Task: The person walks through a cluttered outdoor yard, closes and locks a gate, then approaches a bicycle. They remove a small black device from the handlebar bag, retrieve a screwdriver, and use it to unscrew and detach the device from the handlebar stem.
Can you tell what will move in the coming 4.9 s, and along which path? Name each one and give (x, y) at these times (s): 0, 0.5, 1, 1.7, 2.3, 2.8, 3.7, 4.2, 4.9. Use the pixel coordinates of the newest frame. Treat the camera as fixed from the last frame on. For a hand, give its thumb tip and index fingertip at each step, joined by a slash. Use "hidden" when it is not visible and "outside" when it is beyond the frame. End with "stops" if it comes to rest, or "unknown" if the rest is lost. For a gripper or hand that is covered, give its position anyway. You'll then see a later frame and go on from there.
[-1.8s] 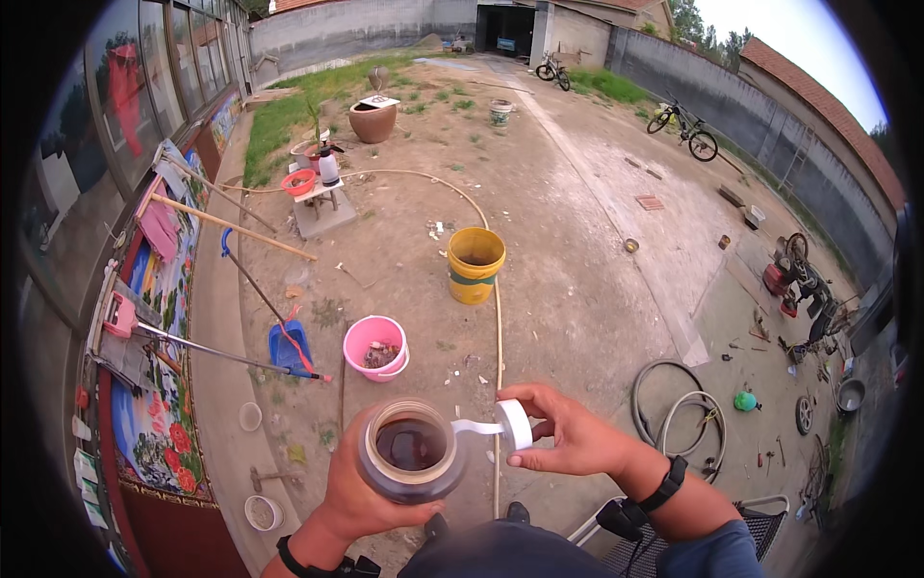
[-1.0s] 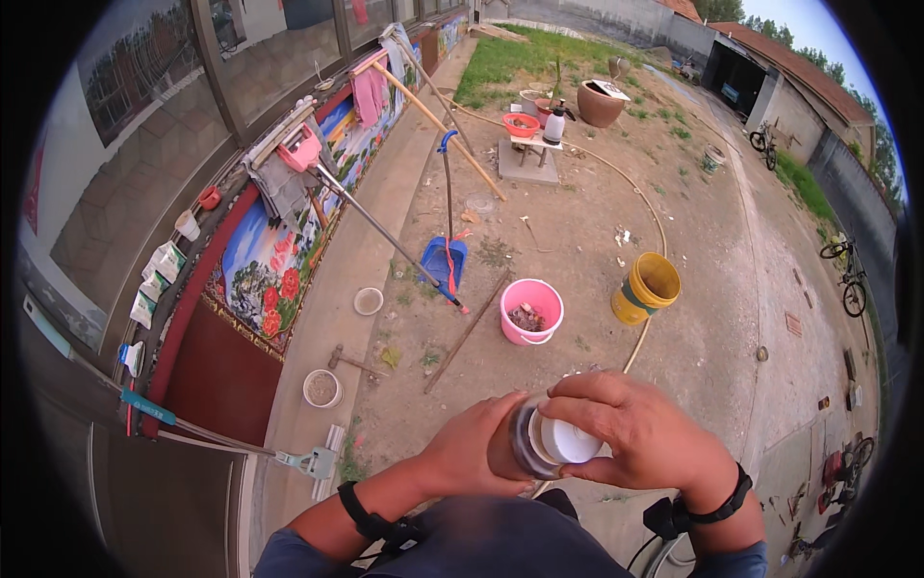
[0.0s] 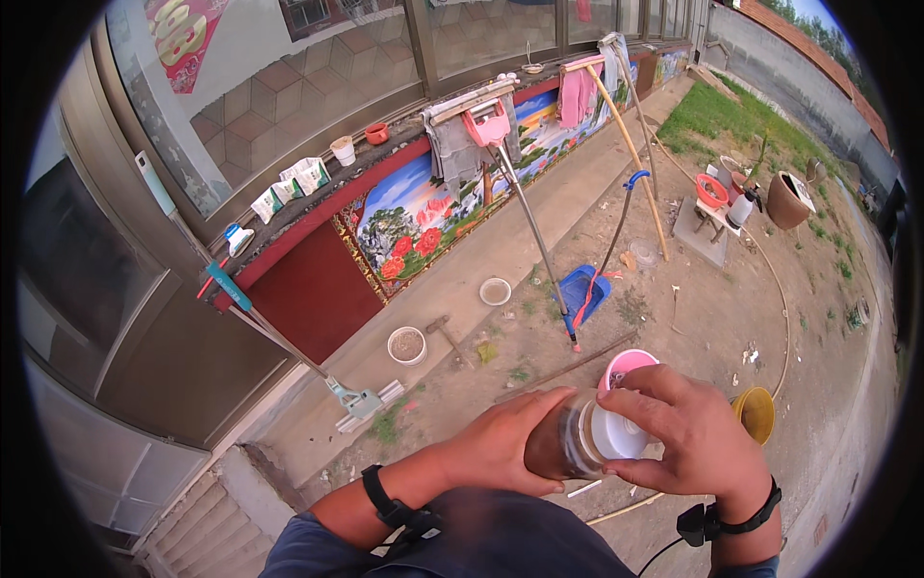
clear bottle of brown tea: (566, 441) (535, 373) (467, 307) (442, 307) (444, 258) (438, 266) (453, 331) (468, 358) (476, 384)
white bottle cap with strap: (618, 431) (557, 324) (463, 242) (408, 237) (413, 199) (397, 199) (434, 282) (458, 311) (477, 354)
left hand: (554, 479)/(571, 386) (515, 409)/(544, 320) (442, 340)/(457, 255) (410, 332)/(435, 256) (419, 287)/(421, 210) (414, 296)/(415, 220) (434, 345)/(434, 277) (450, 367)/(453, 308) (466, 390)/(468, 348)
right hand: (612, 468)/(604, 403) (565, 370)/(546, 306) (462, 301)/(436, 231) (423, 281)/(395, 235) (402, 237)/(411, 179) (392, 246)/(403, 177) (435, 317)/(425, 265) (471, 339)/(447, 297) (494, 367)/(494, 349)

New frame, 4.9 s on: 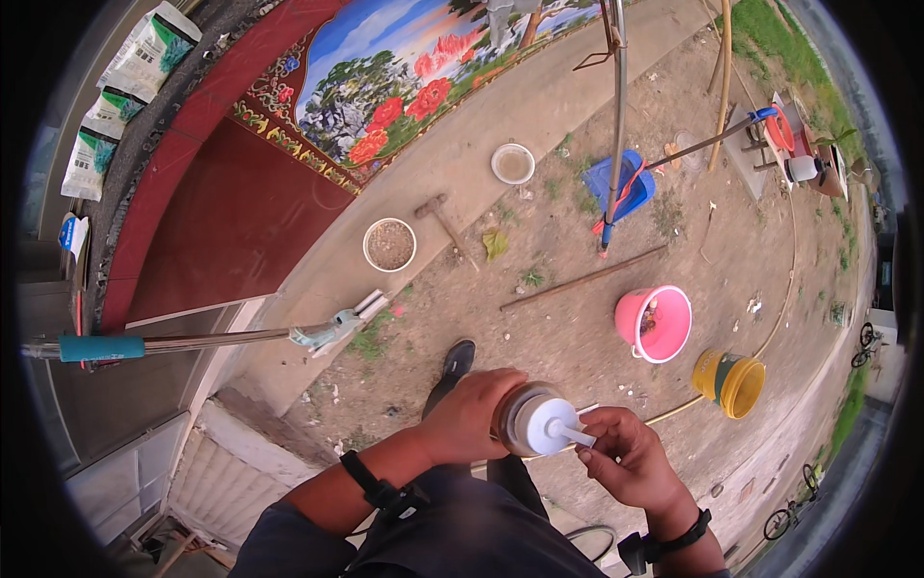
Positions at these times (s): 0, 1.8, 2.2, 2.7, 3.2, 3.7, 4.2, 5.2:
clear bottle of brown tea: (525, 419) (477, 217) (477, 195) (471, 196) (472, 196) (472, 196) hidden hidden
white bottle cap with strap: (552, 426) (476, 209) (476, 187) (470, 186) (472, 186) (472, 186) hidden hidden
left hand: (516, 440)/(523, 374) (458, 217)/(459, 226) (455, 186)/(457, 193) (445, 186)/(445, 192) (401, 403)/(388, 403) (471, 463)/(457, 442) (632, 454)/(622, 437) (768, 437)/(763, 426)
right hand: (579, 458)/(581, 421) (546, 511)/(551, 506) (533, 522)/(539, 519) (525, 526)/(528, 523) (498, 515)/(492, 514) (525, 531)/(515, 523) (607, 538)/(600, 531) (719, 533)/(714, 530)

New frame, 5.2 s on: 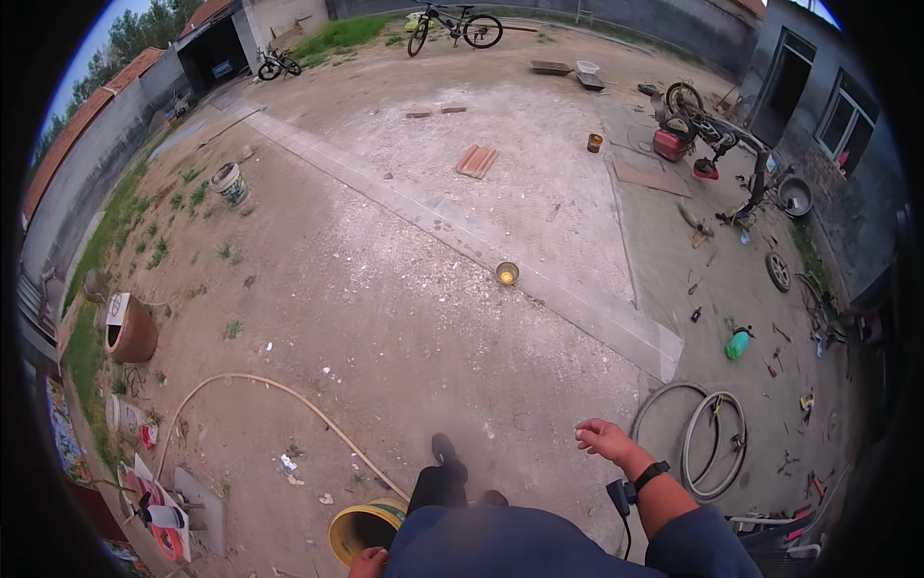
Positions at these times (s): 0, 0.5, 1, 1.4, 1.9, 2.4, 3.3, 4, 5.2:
left hand: (381, 550)/(378, 548) (344, 312)/(344, 316) (380, 211)/(378, 221) (413, 131)/(410, 137) (445, 92)/(444, 96) (451, 80)/(451, 86) (464, 49)/(463, 54) (485, 28)/(483, 30) (545, 20)/(543, 22)
right hand: (577, 436)/(576, 433) (552, 329)/(554, 341) (526, 171)/(529, 181) (534, 138)/(537, 147) (539, 104)/(541, 114) (539, 77)/(540, 84) (529, 44)/(530, 49) (529, 40)/(529, 44) (576, 31)/(576, 34)

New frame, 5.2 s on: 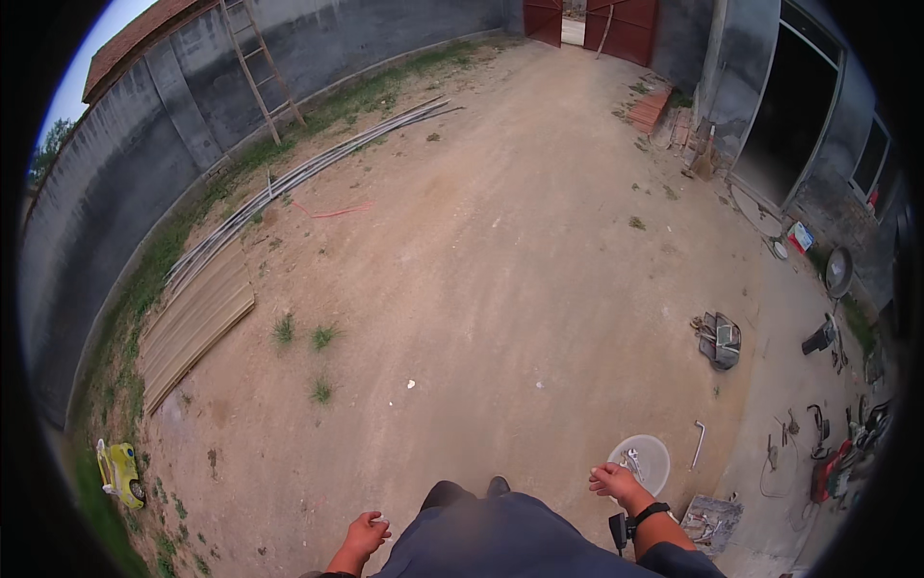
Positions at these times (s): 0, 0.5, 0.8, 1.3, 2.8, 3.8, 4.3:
left hand: (388, 521)/(380, 514) (404, 298)/(399, 301) (439, 197)/(434, 202) (459, 157)/(453, 165) (510, 57)/(509, 60) (530, 40)/(529, 43) (531, 40)/(530, 42)
right hand: (593, 470)/(592, 474) (595, 334)/(595, 345) (582, 265)/(583, 276) (574, 144)/(575, 151) (568, 77)/(569, 81) (572, 54)/(572, 57) (574, 40)/(575, 43)

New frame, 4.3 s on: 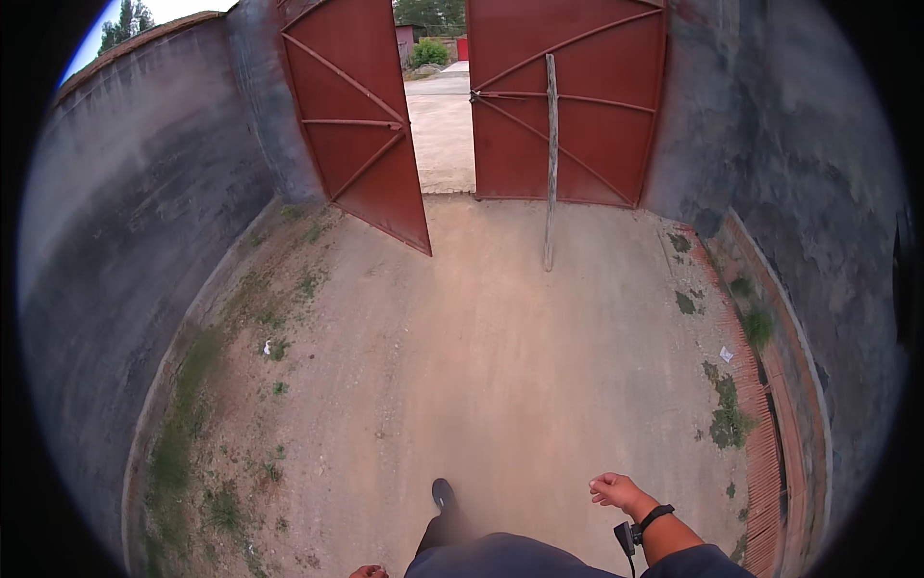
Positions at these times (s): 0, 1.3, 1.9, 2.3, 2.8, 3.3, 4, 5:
red metal gate leaf: (358, 124) (361, 94) (408, 77) (436, 66) (444, 61) (457, 58) stops
red sliding gate bolt: (497, 95) (497, 95) (497, 95) (497, 95) (500, 99) (502, 103) (504, 112) (500, 119)
left hand: (383, 571)/(384, 568) (399, 105)/(382, 101) (443, 93)/(430, 87) (458, 85)/(451, 80) (459, 90)/(453, 90) (468, 112)/(472, 113) stops
right hand: (591, 483)/(591, 487) (536, 194)/(538, 203) (519, 119)/(522, 124) (536, 112)/(539, 117) (536, 114)/(534, 115) (538, 113)/(536, 115) (544, 113)/(542, 116) (533, 111)/(531, 113)

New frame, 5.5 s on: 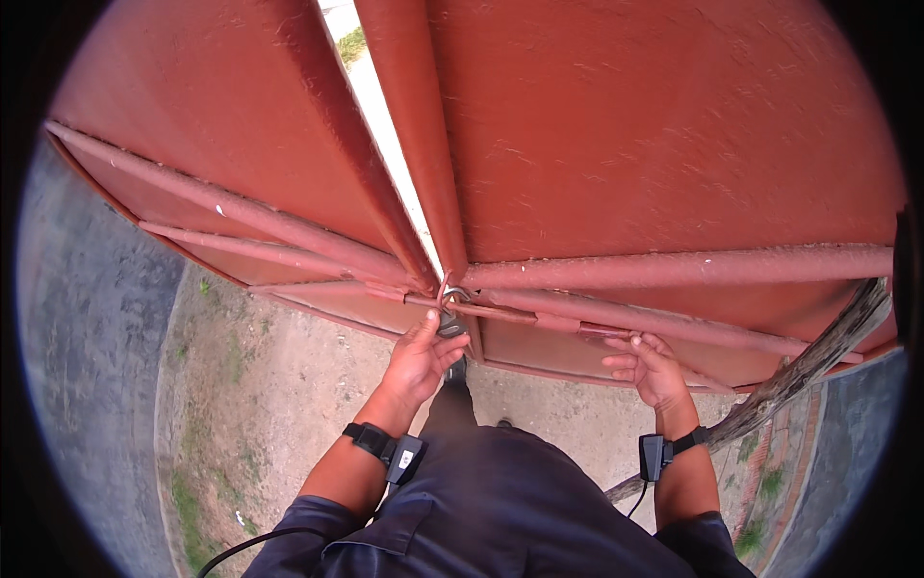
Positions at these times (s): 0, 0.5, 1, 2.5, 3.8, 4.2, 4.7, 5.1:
red sliding gate bolt: (523, 315) (517, 316) (534, 292) hidden hidden hidden hidden hidden
left hand: (428, 309)/(448, 317) (403, 333)/(430, 343) (378, 490)/(384, 492) outside unknown
right hand: (636, 337)/(626, 336) (626, 338)/(613, 334) (564, 431)/(564, 434) outside outside unknown

